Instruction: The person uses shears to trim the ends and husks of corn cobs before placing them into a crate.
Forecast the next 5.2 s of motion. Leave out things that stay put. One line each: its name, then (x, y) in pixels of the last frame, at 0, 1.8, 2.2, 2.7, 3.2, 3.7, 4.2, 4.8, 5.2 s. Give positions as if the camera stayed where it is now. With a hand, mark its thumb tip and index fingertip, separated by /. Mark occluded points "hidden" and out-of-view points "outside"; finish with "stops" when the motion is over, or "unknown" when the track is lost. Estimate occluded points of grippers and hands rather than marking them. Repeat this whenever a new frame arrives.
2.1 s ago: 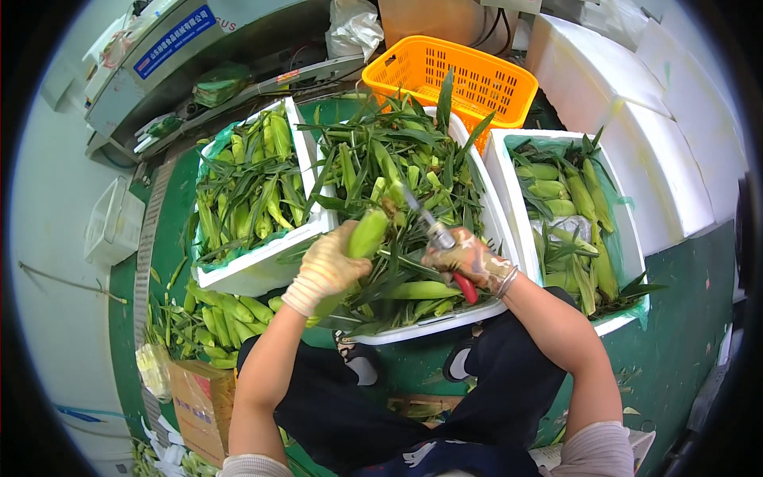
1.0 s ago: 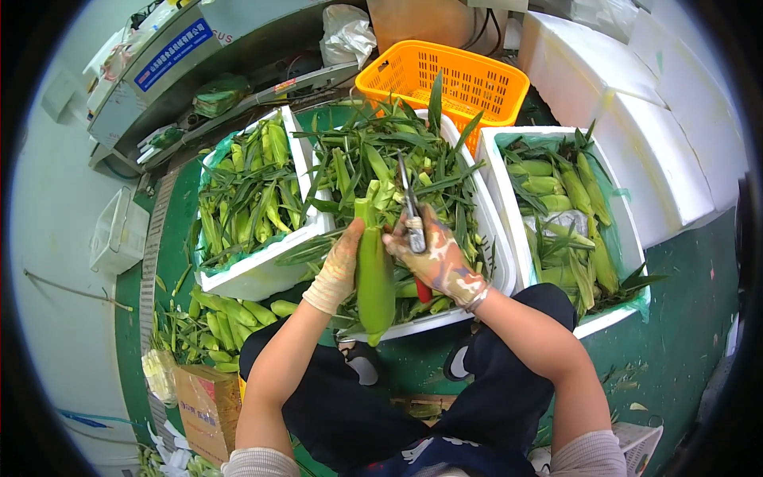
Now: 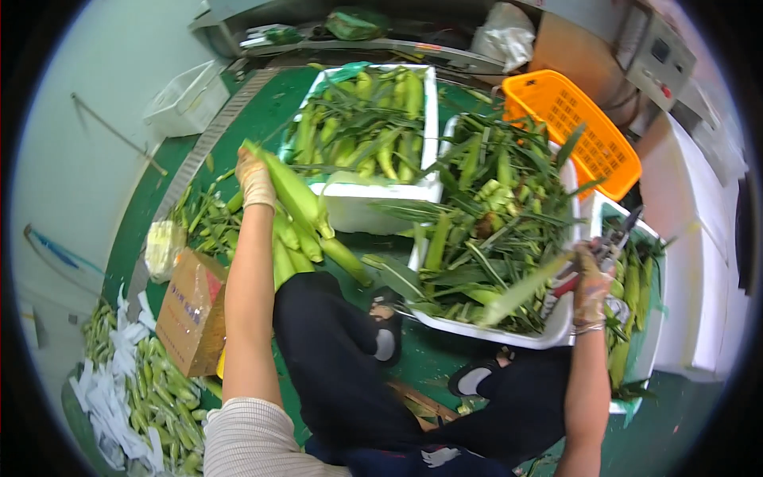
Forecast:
red-handled pruning shears: (602, 253) (525, 285) (554, 328) (614, 306) (641, 345) (622, 348) (692, 299) (548, 246) (539, 249)
green corn cob: (290, 191) (480, 214) (417, 176) (245, 226) hidden hidden hidden hidden hidden
corn cob with brown silk: (620, 352) (620, 352) (620, 352) (620, 352) (620, 352) (624, 334) (685, 276) (501, 181) (482, 208)
left hand: (256, 148)/(275, 153) (425, 179)/(432, 188) (354, 146)/(376, 154) (222, 237)/(229, 234) (352, 143)/(365, 147) (504, 264)/(496, 267) (567, 278)/(576, 253) (481, 216)/(481, 187) (456, 222)/(457, 197)
right hand: (581, 248)/(590, 247) (500, 291)/(535, 272) (553, 296)/(555, 297) (608, 294)/(604, 299) (635, 338)/(642, 342) (612, 353)/(626, 359) (680, 274)/(691, 281) (525, 258)/(565, 230) (525, 267)/(538, 260)

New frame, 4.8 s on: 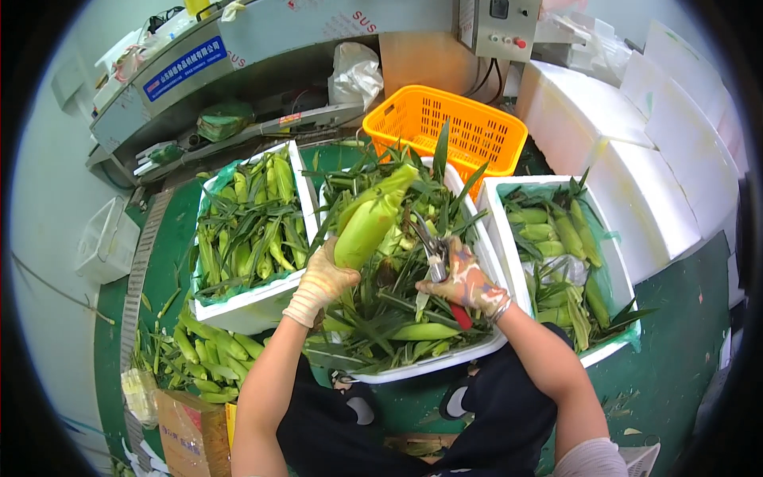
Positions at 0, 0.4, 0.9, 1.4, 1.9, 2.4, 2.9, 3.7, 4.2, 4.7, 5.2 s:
red-handled pruning shears: (436, 265) (431, 271) (419, 280) (427, 290) (422, 278) (432, 262) (473, 242) (469, 225) (474, 240) (575, 315) (594, 252)
corn cob with brown silk: (365, 231) (362, 262) (386, 262) (369, 263) (363, 277) (385, 285) (438, 287) (302, 261) hidden hidden hidden
left hand: (358, 274)/(347, 247) (341, 289)/(334, 266) (350, 251)/(360, 229) (384, 280)/(363, 251) (373, 295)/(359, 262) (393, 295)/(387, 266) (437, 271)/(420, 248) (243, 221)/(255, 232) (227, 274)/(221, 259) unknown
right hand: (418, 288)/(447, 241) (424, 295)/(436, 281) (397, 302)/(415, 272) (411, 316)/(423, 278) (408, 298)/(423, 295) (412, 268)/(439, 244) (449, 229)/(450, 225) (461, 237)/(476, 221) (462, 258)/(482, 240) (562, 323)/(581, 317) (576, 261)/(584, 255)

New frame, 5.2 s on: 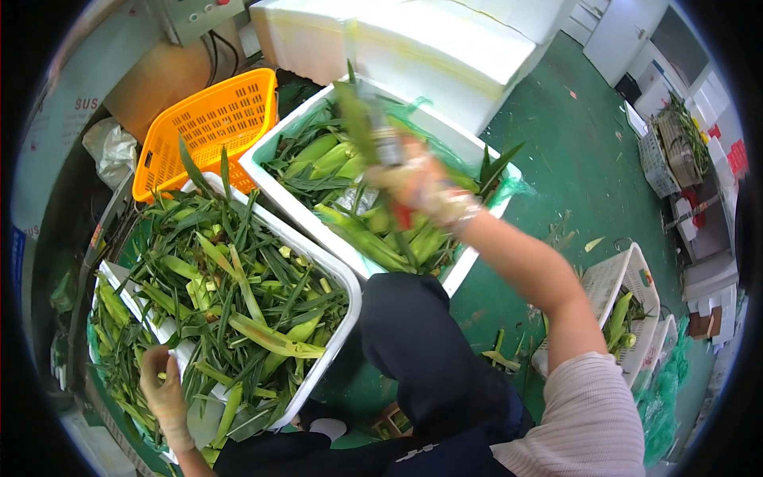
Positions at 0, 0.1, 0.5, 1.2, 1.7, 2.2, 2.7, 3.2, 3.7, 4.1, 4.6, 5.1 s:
red-handled pruning shears: (387, 147) (291, 163) (366, 151) (396, 154) (415, 144) (404, 138) (480, 9) hidden (676, 369) (586, 270) (579, 378) (574, 382)
loose green corn husk: (361, 137) (275, 216) (250, 279) stops
plastic-wrapped ice bottle: (358, 197) (358, 197) (358, 197) (372, 183) (390, 177) (383, 171) (470, 102) (719, 291) (667, 370) stops
left hand: (171, 363)/(164, 354) (193, 333)/(186, 322) (241, 332)/(236, 327) (370, 219)/(363, 222) (360, 211)/(357, 215) (347, 205)/(344, 210) (326, 210)/(326, 207) (323, 223)/(321, 219) (324, 228)/(319, 221) (286, 265)/(282, 260) (292, 291)/(286, 284) (286, 329)/(272, 310)
right hand: (366, 177)/(381, 157) (273, 198)/(290, 171) (348, 172)/(359, 168) (409, 164)/(419, 153) (407, 149)/(416, 141) (389, 151)/(406, 143) (490, 57)/(502, 46) unknown

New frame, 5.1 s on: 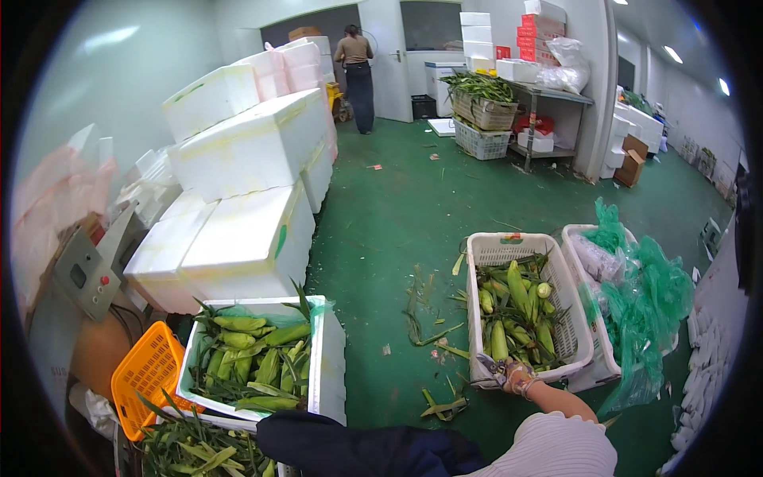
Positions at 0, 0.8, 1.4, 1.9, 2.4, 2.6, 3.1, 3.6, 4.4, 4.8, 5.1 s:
red-handled pruning shears: (496, 371) (363, 360) (254, 387) (231, 331) (176, 444) (185, 475) outside outside outside outside (210, 473)
large leafy corn cob: hidden hidden hidden (221, 358) (177, 466) outside outside outside outside outside outside
left hand: outside/(239, 476) outside outside outside (158, 463)/(158, 458) outside/(159, 476) unknown
right hand: (489, 384)/(498, 368) (364, 374)/(359, 353) (269, 382)/(256, 378) (238, 350)/(237, 329) (187, 466)/(171, 453) outside outside/(214, 476) outside/(195, 461) outside outside outside

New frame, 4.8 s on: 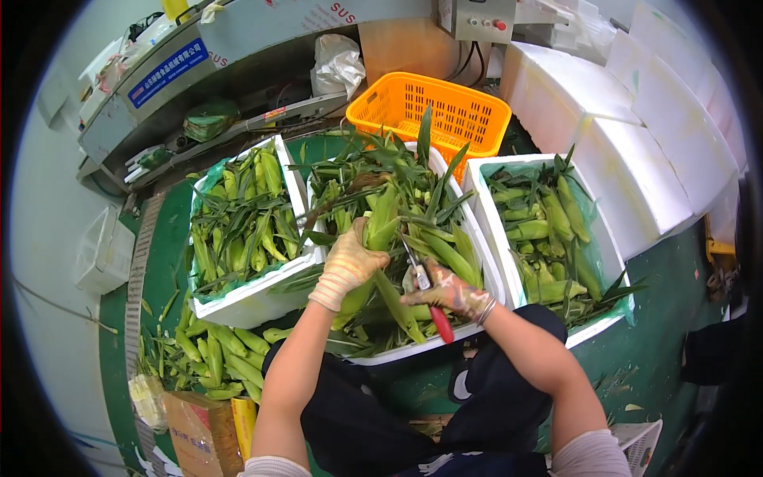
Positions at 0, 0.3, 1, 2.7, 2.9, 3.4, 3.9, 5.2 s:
red-handled pruning shears: (422, 278) (438, 276) (436, 233) (485, 221) (498, 217) (429, 215) (441, 210) (462, 233)
large leafy corn cob: (368, 256) (366, 282) (368, 274) (428, 248) (441, 240) hidden hidden (403, 289)
left hand: (385, 256)/(364, 219) (379, 287)/(382, 253) (334, 231)/(371, 229) (438, 276)/(427, 243) (443, 277)/(423, 239) (420, 256)/(403, 228) (449, 240)/(437, 213) (416, 279)/(408, 257)
right hand: (402, 304)/(412, 268) (427, 305)/(423, 281) (408, 255)/(403, 248) (455, 235)/(468, 217) (473, 228)/(479, 211) (409, 222)/(433, 204) (431, 232)/(445, 219) (432, 235)/(449, 220)

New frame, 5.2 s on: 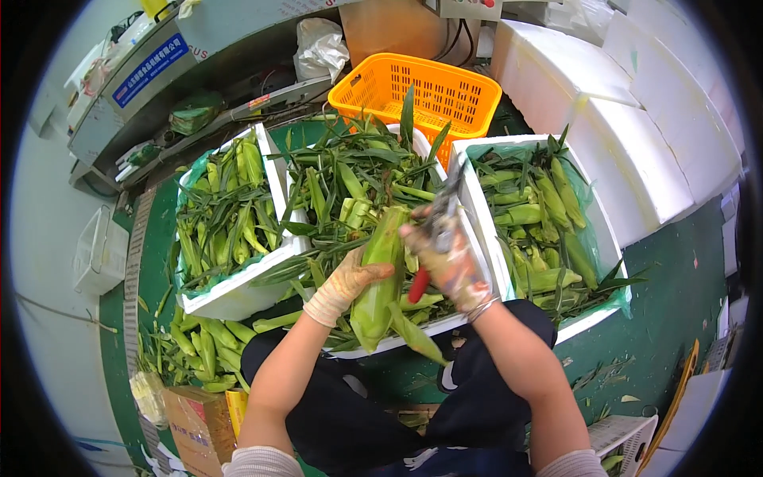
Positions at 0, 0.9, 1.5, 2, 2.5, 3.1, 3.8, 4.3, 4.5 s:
red-handled pruning shears: (438, 221) (441, 220) (407, 225) (408, 215) (393, 252) (397, 221) (365, 293) (384, 275) (389, 272)
large leafy corn cob: (378, 280) (377, 255) (295, 221) (356, 257) (290, 219) (370, 298) (275, 221) (304, 229) (312, 227)
left hand: (389, 270)/(384, 247) (388, 242)/(380, 228) (247, 196)/(285, 190) (352, 222)/(351, 219) (262, 191)/(279, 193) (383, 290)/(379, 254) (225, 207)/(246, 200) (250, 212)/(274, 210) (256, 214)/(283, 208)
right hand: (404, 224)/(424, 207) (417, 236)/(425, 218) (382, 241)/(395, 218) (387, 223)/(395, 219) (394, 258)/(402, 238) (379, 222)/(399, 208) (346, 317)/(355, 298) (363, 300)/(373, 289) (374, 295)/(382, 288)

